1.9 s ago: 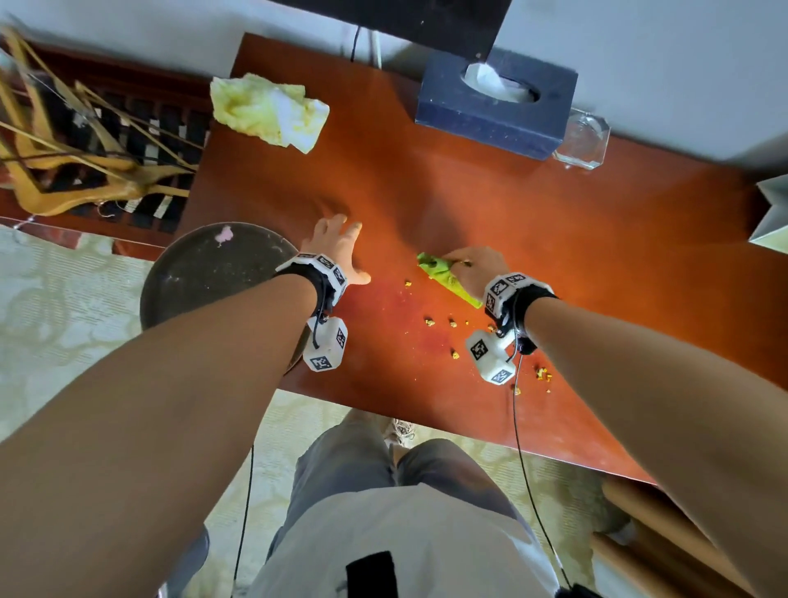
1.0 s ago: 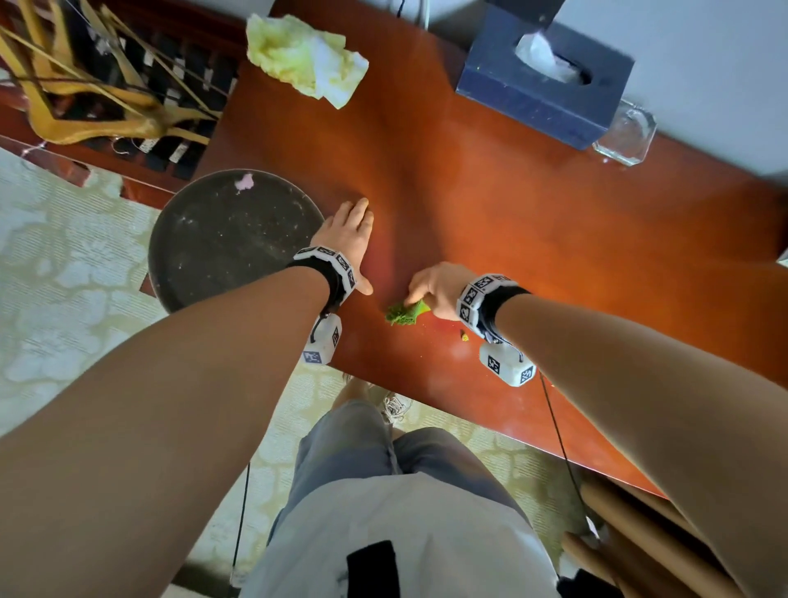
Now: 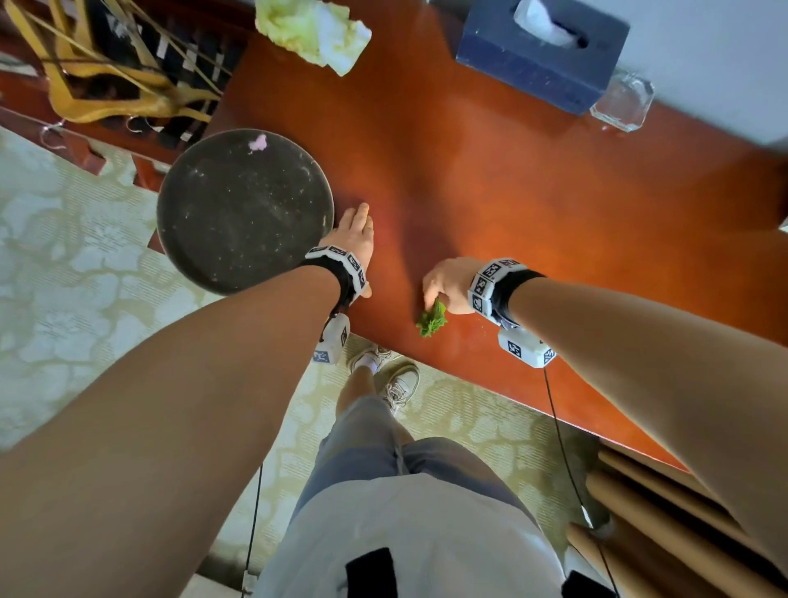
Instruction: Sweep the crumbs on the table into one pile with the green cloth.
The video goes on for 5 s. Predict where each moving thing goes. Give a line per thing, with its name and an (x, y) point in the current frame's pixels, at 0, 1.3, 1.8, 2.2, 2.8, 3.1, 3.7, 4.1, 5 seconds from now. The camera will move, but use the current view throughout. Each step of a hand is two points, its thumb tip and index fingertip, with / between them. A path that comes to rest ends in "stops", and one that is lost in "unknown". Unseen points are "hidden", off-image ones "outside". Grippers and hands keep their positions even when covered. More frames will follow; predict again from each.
green cloth: (432, 318) (461, 295) (575, 260) (525, 274) (608, 304) (621, 334) (547, 324) (600, 351) (538, 298)
yellow crumbs: hidden hidden (519, 307) (502, 304) (520, 325) (520, 325) (502, 329) (484, 325) (484, 325)
left hand: (364, 296)/(362, 214) (418, 283)/(437, 212) (468, 279)/(494, 220) (463, 284)/(496, 222) (513, 286)/(537, 242) (506, 297)/(540, 247) (509, 297)/(541, 247) (503, 296)/(536, 250) (446, 295)/(459, 243)
right hand: (445, 290)/(422, 308) (488, 281)/(458, 282) (604, 273)/(581, 253) (551, 273)/(527, 261) (632, 315)/(613, 290) (640, 353)/(629, 326) (569, 329)/(549, 307) (621, 364)/(609, 336) (565, 299)/(545, 276)

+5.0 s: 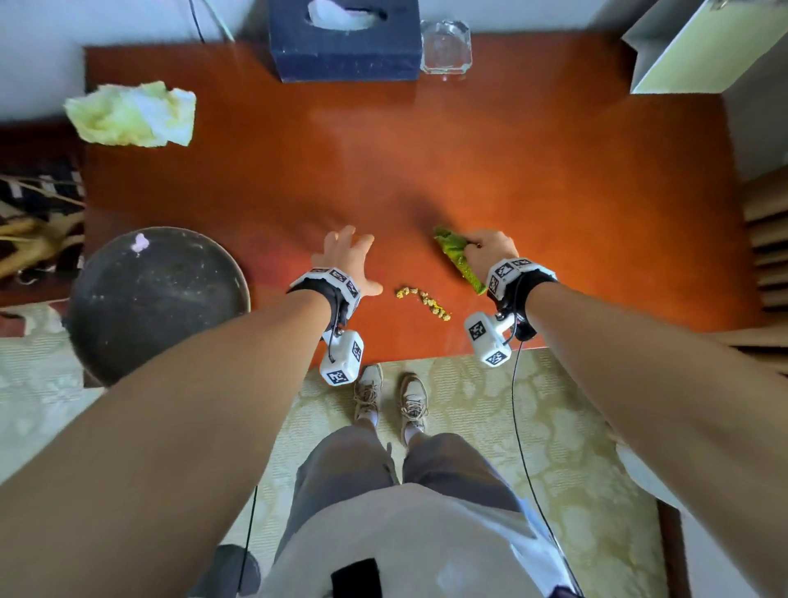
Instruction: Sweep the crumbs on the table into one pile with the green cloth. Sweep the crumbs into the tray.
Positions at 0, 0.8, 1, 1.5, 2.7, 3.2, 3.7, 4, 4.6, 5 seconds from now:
green cloth: (457, 255) (424, 313) (456, 268) (425, 309) (216, 278) (201, 288) (308, 266) (429, 281) (503, 322) (483, 314)
round dark metal tray: (158, 308) (158, 308) (158, 308) (158, 308) (175, 309) (181, 303) (212, 285) (297, 295) (387, 383) (411, 424)
yellow crumbs: (424, 300) (440, 317) (440, 319) (433, 325) stops
left hand: (378, 293)/(367, 241) (382, 335)/(356, 262) (391, 343)/(363, 274) (396, 346)/(364, 274) (117, 340)/(94, 334) (71, 351)/(84, 348) (67, 302)/(96, 314) (168, 324)/(195, 335) (305, 378)/(311, 373) (368, 377)/(360, 367)
right hand: (478, 246)/(454, 234) (439, 291)/(414, 299) (475, 260)/(448, 252) (449, 300)/(421, 293) (212, 255)/(220, 267) (201, 270)/(195, 273) (325, 262)/(314, 239) (450, 281)/(441, 256) (521, 320)/(505, 297) (499, 312)/(480, 293)

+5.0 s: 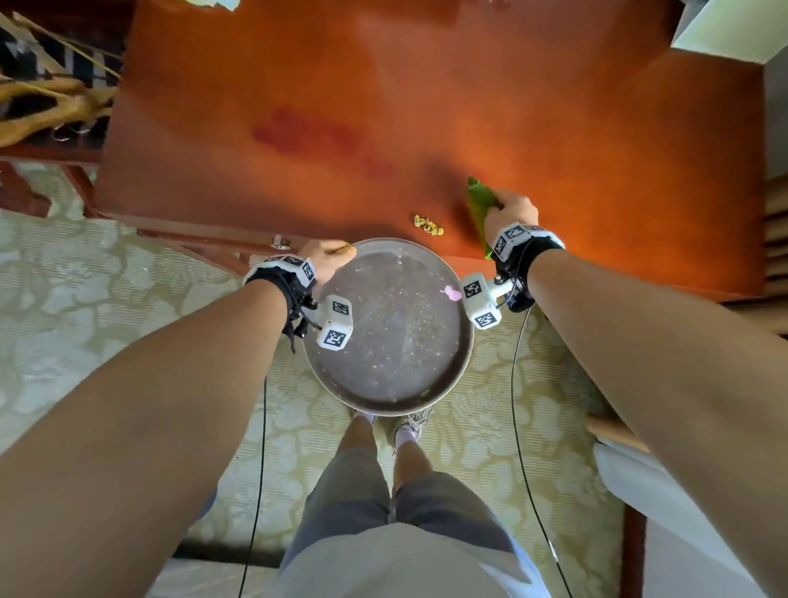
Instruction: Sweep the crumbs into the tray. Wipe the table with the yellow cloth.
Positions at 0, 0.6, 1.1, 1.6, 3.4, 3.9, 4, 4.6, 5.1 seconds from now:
green cloth: (480, 211) (437, 200) (418, 254) (405, 194) (140, 22) outside outside outside outside
round dark metal tray: (389, 327) (390, 336) (389, 336) (355, 288) (187, 166) stops
yellow and white cloth: (214, 4) (214, 4) (214, 4) (214, 4) (214, 4) (214, 4) (214, 4) (214, 4) outside
yellow crumbs: (428, 226) (428, 226) (394, 304) (350, 252) (165, 118) stops
left hand: (356, 249)/(350, 246) (367, 261)/(365, 263) (356, 258)/(351, 258) (278, 213)/(284, 218) outside/(111, 27) outside outside outside outside
right hand: (495, 208)/(481, 191) (450, 204)/(434, 190) (429, 241)/(406, 233) (395, 177)/(397, 186) (121, 6)/(134, 23) outside outside outside outside

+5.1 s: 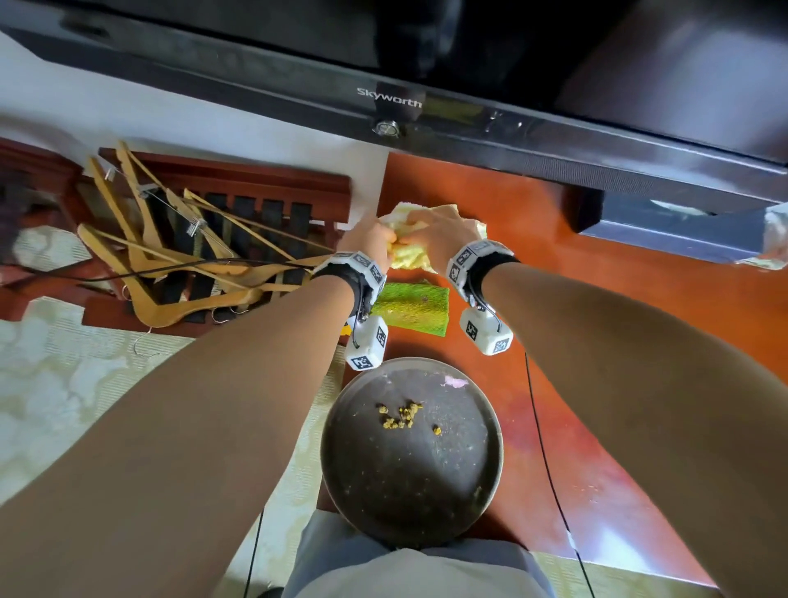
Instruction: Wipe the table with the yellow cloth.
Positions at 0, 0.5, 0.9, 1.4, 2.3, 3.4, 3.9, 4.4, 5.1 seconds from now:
yellow and white cloth: (425, 237) (488, 270) (564, 306) (592, 299) (504, 309) (554, 383) (538, 390) (540, 467) (649, 411)
left hand: (387, 250)/(389, 247) (451, 260)/(452, 234) (475, 303)/(472, 249) (477, 329)/(470, 249) (476, 379)/(462, 313) (488, 391)/(490, 313) (487, 389)/(492, 314) (509, 401)/(519, 337) (528, 433)/(548, 357)
right hand: (437, 249)/(395, 240) (518, 292)/(485, 265) (586, 341)/(564, 306) (602, 325)/(585, 300) (536, 336)/(504, 319) (586, 409)/(549, 386) (573, 421)/(537, 392) (570, 490)/(539, 474) (649, 432)/(649, 407)

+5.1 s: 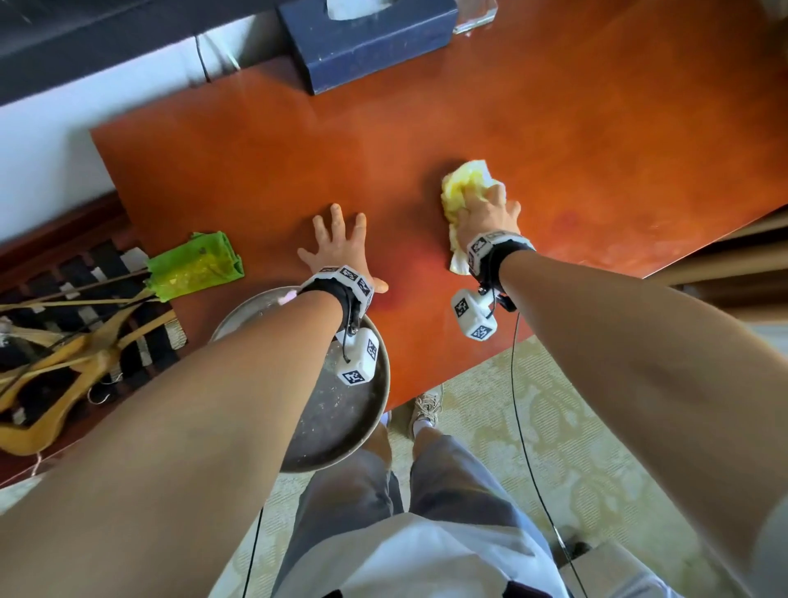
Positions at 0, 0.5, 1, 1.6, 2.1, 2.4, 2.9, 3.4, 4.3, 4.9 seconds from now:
yellow and white cloth: (468, 205) (447, 282) (508, 266) (412, 358) (458, 305) (536, 281) (427, 270) (482, 285) (544, 222) (576, 253)
left hand: (385, 290)/(360, 218) (384, 294)/(360, 222) (382, 307)/(361, 232) (375, 318)/(363, 248) (386, 317)/(364, 245) (393, 315)/(364, 243) (392, 318)/(367, 246) (472, 328)/(433, 258) (491, 310)/(432, 248) (491, 310)/(431, 249)
right hand: (466, 219)/(460, 200) (469, 292)/(440, 278) (527, 278)/(505, 261) (437, 364)/(401, 366) (471, 317)/(451, 303) (558, 304)/(531, 278) (449, 286)/(420, 265) (506, 298)/(479, 276) (572, 244)/(531, 227) (598, 266)/(568, 246)

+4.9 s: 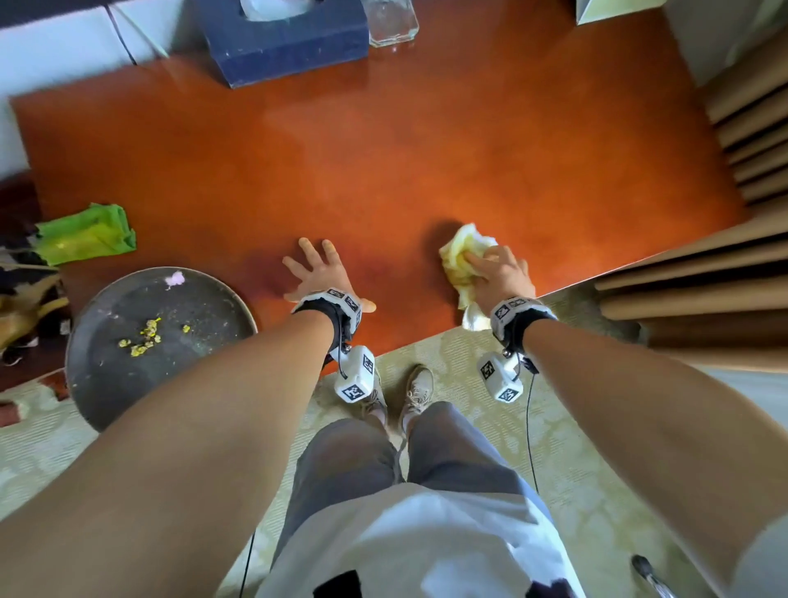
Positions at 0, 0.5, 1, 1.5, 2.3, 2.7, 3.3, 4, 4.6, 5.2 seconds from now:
yellow and white cloth: (467, 266) (410, 224) (386, 259) (445, 182) (336, 176) (420, 140) (318, 217) (395, 131) (276, 120) (328, 98)
left hand: (375, 312)/(326, 246) (378, 311)/(326, 244) (362, 302)/(326, 242) (320, 254)/(270, 192) (312, 254)/(260, 189) (311, 254)/(259, 187) (311, 254)/(260, 188) (284, 207)/(227, 149) stops
right hand: (486, 281)/(460, 258) (442, 236)/(408, 221) (413, 255)/(374, 257) (467, 189)/(450, 170) (348, 182)/(332, 171) (434, 156)/(415, 143) (338, 213)/(313, 223) (413, 142)/(399, 126) (283, 124)/(274, 109) (335, 116)/(330, 93)

